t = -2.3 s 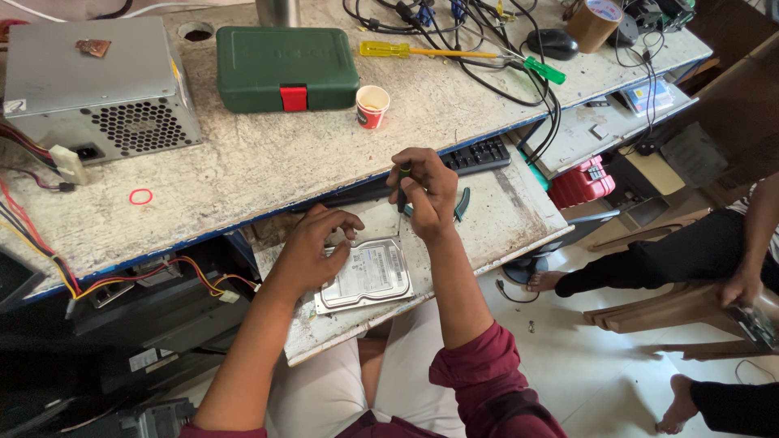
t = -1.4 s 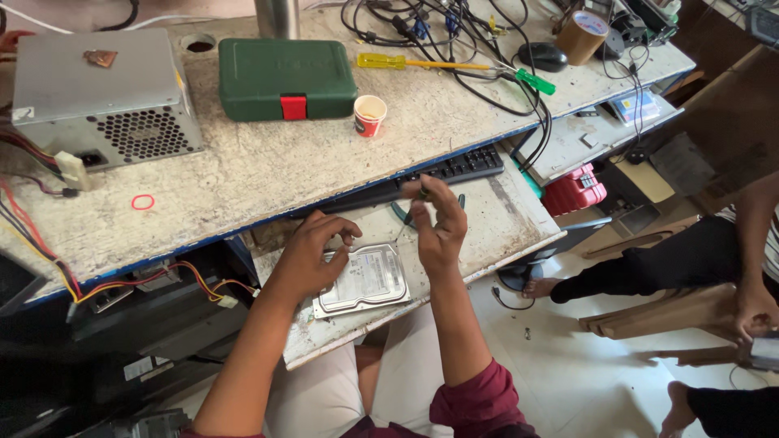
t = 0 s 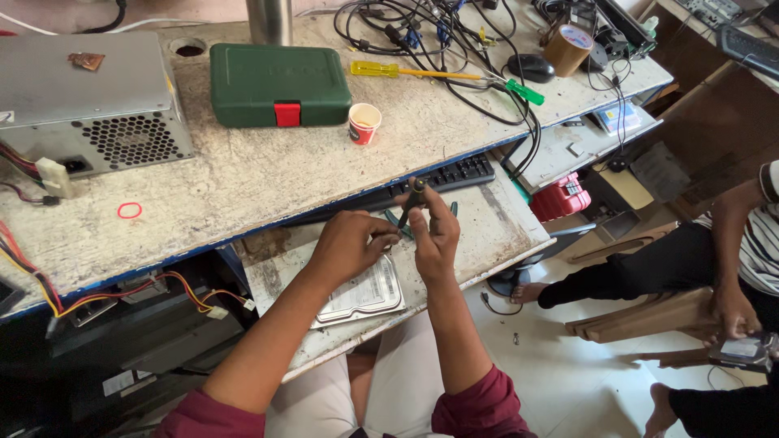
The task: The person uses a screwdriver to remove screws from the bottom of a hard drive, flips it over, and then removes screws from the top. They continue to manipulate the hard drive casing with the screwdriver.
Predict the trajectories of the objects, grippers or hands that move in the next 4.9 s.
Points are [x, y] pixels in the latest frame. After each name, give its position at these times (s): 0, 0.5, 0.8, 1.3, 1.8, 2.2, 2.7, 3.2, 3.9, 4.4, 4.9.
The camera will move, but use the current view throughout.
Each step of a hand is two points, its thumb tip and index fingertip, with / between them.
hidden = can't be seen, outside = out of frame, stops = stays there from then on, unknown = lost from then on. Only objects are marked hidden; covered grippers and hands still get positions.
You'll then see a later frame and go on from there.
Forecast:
black precision screwdriver: [408, 208] [415, 209] [411, 204] [400, 210] [401, 209] [403, 209] [439, 200] [438, 202] [432, 227] [436, 275] [434, 271]
left hand: [393, 242]/[396, 236] [396, 246]/[395, 239] [392, 251]/[391, 241] [389, 253]/[385, 249] [386, 254]/[386, 247] [389, 254]/[385, 247] [393, 251]/[384, 250] [393, 243]/[381, 242] [390, 310]/[398, 244] stops
right hand: [411, 210]/[416, 184] [407, 208]/[415, 177] [414, 204]/[421, 175] [398, 213]/[406, 199] [399, 210]/[406, 193] [395, 213]/[400, 195] [442, 197]/[448, 178] [440, 197]/[445, 180] [435, 223]/[458, 184] [436, 271]/[462, 239] [422, 270]/[455, 237]

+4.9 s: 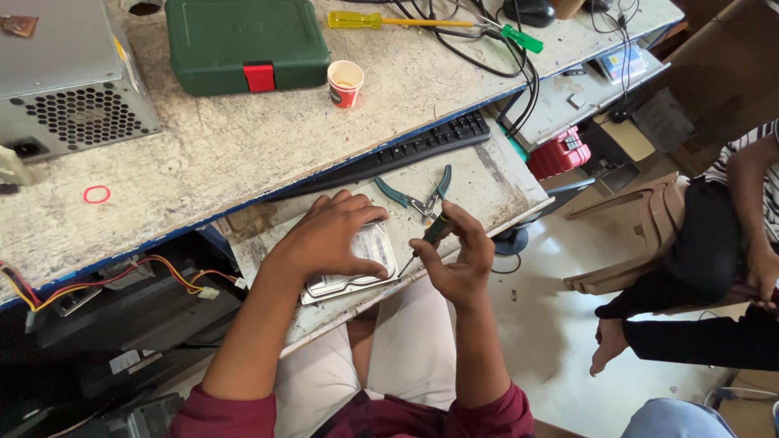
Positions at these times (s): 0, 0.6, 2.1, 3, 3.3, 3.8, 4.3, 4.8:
black precision screwdriver: [426, 242] [427, 251] [421, 249] [413, 252] [412, 256] [415, 254] [422, 254] [421, 252]
left hand: [380, 283]/[383, 217] [378, 280]/[381, 218] [386, 268]/[397, 254] [396, 273]/[404, 258] [409, 271]/[403, 257] [419, 274]/[403, 261] [391, 290]/[400, 270] [399, 285]/[399, 270]
right hand: [414, 242]/[447, 206] [414, 256]/[447, 228] [434, 244]/[432, 233] [410, 257]/[416, 233] [411, 245]/[415, 228] [415, 243]/[421, 225] [433, 244]/[433, 229] [431, 242]/[433, 223]

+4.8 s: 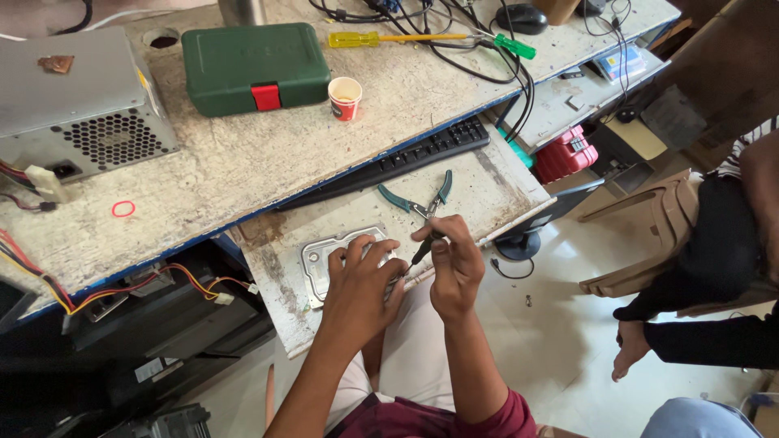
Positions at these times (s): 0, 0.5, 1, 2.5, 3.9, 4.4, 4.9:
black precision screwdriver: [421, 252] [422, 253] [418, 256] [427, 176] [362, 264] [353, 273] [357, 267]
left hand: [402, 285]/[402, 271] [399, 290]/[403, 269] [401, 287]/[402, 271] [363, 278]/[338, 232] [359, 305]/[357, 281] [358, 304]/[358, 263] [348, 284]/[354, 272]
right hand: [431, 242]/[432, 224] [412, 255]/[426, 232] [428, 242]/[430, 226] [435, 144]/[448, 128] [355, 250]/[365, 231] [353, 270]/[344, 254] [361, 266]/[352, 247]

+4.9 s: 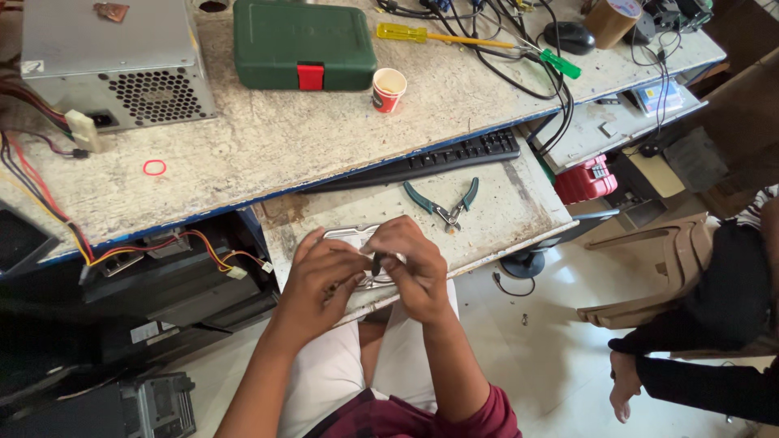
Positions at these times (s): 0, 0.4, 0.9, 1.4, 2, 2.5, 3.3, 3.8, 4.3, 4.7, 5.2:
black precision screwdriver: [377, 263] [378, 265] [380, 266] [381, 263] [383, 260] [389, 263] [382, 263] [372, 266] [459, 200] [446, 197] [449, 198]
left hand: [362, 279]/[370, 267] [363, 283]/[372, 275] [372, 288]/[374, 272] [373, 286]/[377, 275] [369, 285]/[371, 270] [373, 287]/[378, 275] [369, 300]/[369, 280] [368, 298]/[372, 278] [369, 281]/[369, 272] [380, 230]/[380, 223] [368, 311]/[365, 215]
right hand: [381, 263]/[376, 243] [380, 263]/[370, 246] [379, 262]/[380, 250] [378, 261]/[381, 242] [379, 276]/[383, 246] [378, 268]/[383, 242] [382, 264]/[379, 244] [378, 261]/[362, 242] [492, 185]/[498, 171] [481, 188]/[490, 177] [484, 188]/[494, 177]

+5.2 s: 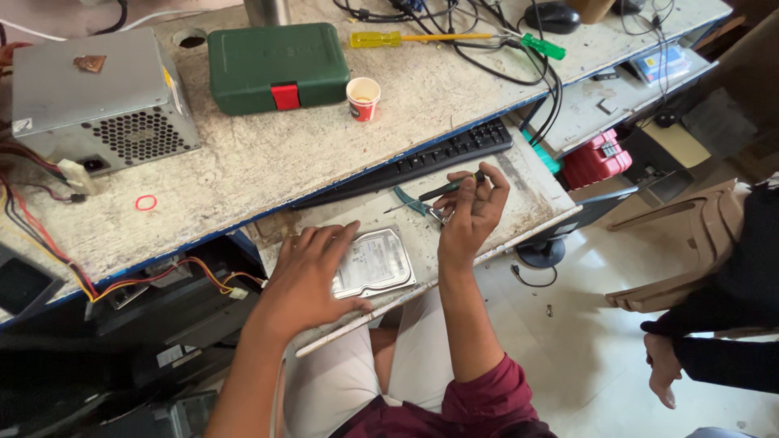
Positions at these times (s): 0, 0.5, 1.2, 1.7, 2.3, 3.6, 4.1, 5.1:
silver hard drive: [364, 265] [364, 267] [346, 271] [325, 267] [365, 229] [355, 253] [352, 249] [347, 262]
black precision screwdriver: [436, 193] [439, 195] [439, 192] [439, 194] [442, 193] [454, 196] [456, 192] [425, 206]
left hand: [365, 314]/[354, 220] [372, 304]/[369, 220] [354, 312]/[347, 225] [339, 304]/[317, 220] [375, 271]/[373, 192] [344, 244]/[377, 216] [330, 296]/[394, 224] [400, 308]/[380, 228]
right hand: [469, 179]/[479, 168] [473, 182]/[481, 170] [474, 181]/[482, 169] [474, 184]/[483, 172] [476, 183]/[484, 171] [493, 186]/[502, 172] [495, 183]/[503, 171] [442, 190]/[459, 170]

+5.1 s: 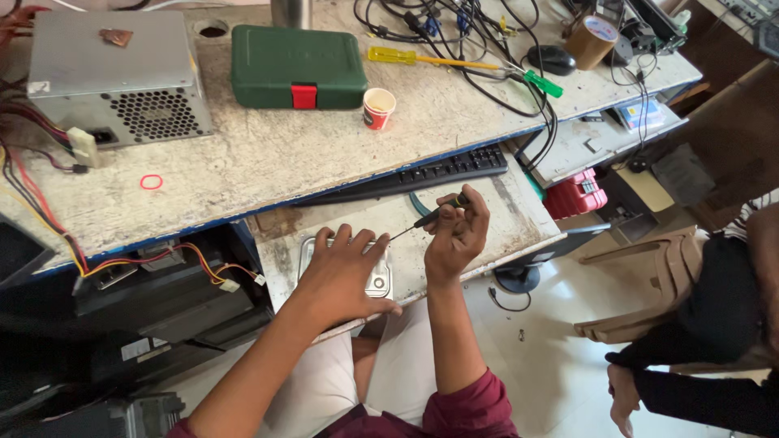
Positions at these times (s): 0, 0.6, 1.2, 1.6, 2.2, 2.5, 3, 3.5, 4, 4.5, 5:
black precision screwdriver: [428, 219] [424, 219] [416, 210] [418, 212] [412, 213] [415, 209] [410, 205] [415, 201] [412, 202] [411, 199] [393, 204]
left hand: [395, 317]/[381, 237] [385, 314]/[382, 225] [382, 315]/[381, 228] [387, 264]/[388, 223] [405, 235]/[407, 232] [400, 226]/[410, 223] [396, 228]/[403, 228] [399, 228]/[405, 223] [399, 231]/[401, 227] [392, 246]/[394, 231] [393, 241]/[399, 223]
right hand: [446, 206]/[464, 188] [439, 209]/[455, 190] [406, 208]/[432, 179] [404, 210]/[432, 187] [403, 219]/[428, 186] [420, 207]/[439, 175] [415, 205]/[417, 184] [414, 208]/[415, 184] [407, 211]/[414, 183] [408, 212]/[413, 185] [390, 221]/[398, 204]

